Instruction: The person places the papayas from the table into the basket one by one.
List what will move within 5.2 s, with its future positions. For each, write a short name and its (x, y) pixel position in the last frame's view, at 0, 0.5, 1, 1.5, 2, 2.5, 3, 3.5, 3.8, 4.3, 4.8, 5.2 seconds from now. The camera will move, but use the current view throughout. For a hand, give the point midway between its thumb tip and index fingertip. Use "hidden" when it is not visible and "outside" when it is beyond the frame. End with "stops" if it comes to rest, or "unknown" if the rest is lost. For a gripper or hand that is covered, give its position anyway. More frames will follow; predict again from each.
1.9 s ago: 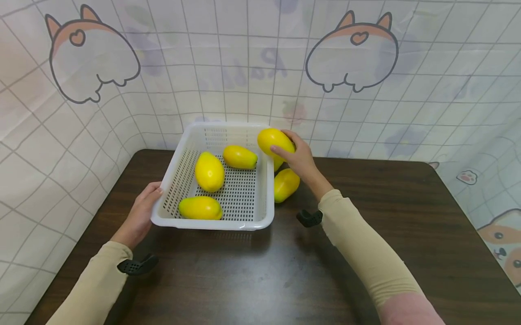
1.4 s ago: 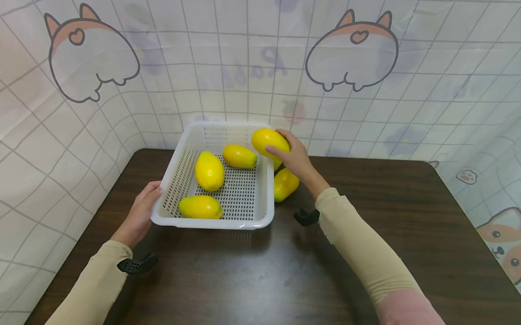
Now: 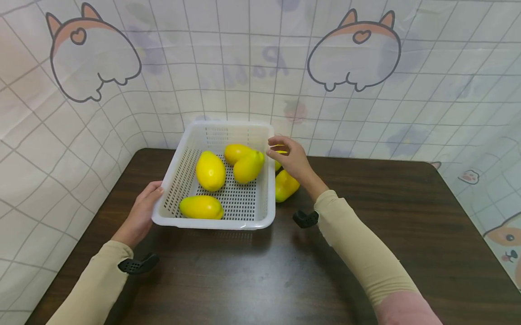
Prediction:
right hand: (268, 146) (273, 147) (278, 149) (282, 152) (285, 155) (288, 159) (287, 166) (284, 173) (285, 177) (286, 179) (288, 180) (291, 179)

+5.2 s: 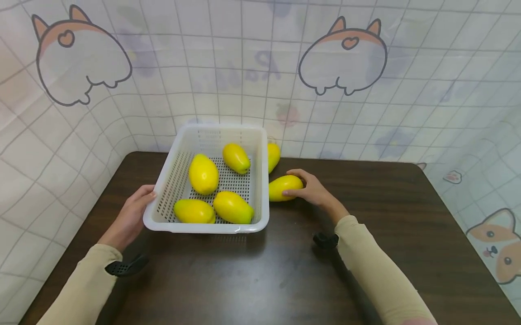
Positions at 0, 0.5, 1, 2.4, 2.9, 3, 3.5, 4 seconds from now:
yellow papaya: (285, 189) (288, 177) (294, 165) (281, 153) (277, 149) (276, 149) (271, 151) (270, 152)
right hand: (284, 181) (287, 172) (295, 159) (283, 148) (280, 146) (278, 146) (274, 147) (272, 147)

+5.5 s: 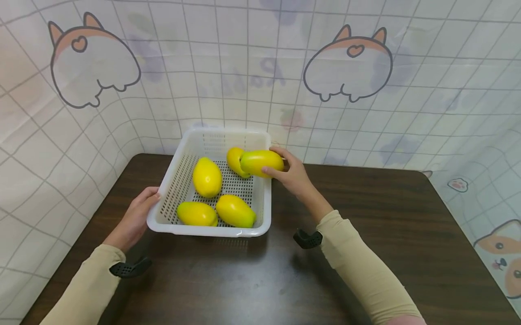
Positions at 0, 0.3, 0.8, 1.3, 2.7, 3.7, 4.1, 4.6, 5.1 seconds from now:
yellow papaya: (262, 163) (239, 182) stops
right hand: (266, 158) (265, 162) (271, 160) (275, 161) (277, 160) (275, 159) stops

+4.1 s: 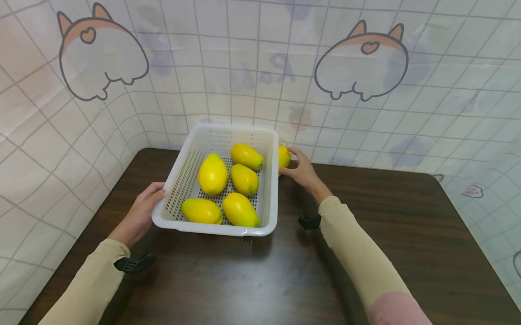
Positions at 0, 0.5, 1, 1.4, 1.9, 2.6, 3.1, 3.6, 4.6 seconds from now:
yellow papaya: (283, 159) (283, 159) (283, 161) (284, 166) (284, 167) (289, 168) (289, 167) stops

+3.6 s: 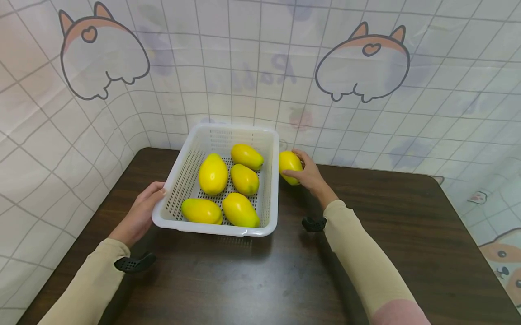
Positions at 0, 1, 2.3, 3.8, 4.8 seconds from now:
yellow papaya: (291, 167) (291, 164) (293, 158) (283, 149) (270, 144)
right hand: (286, 160) (287, 157) (290, 150) (283, 144) (278, 144)

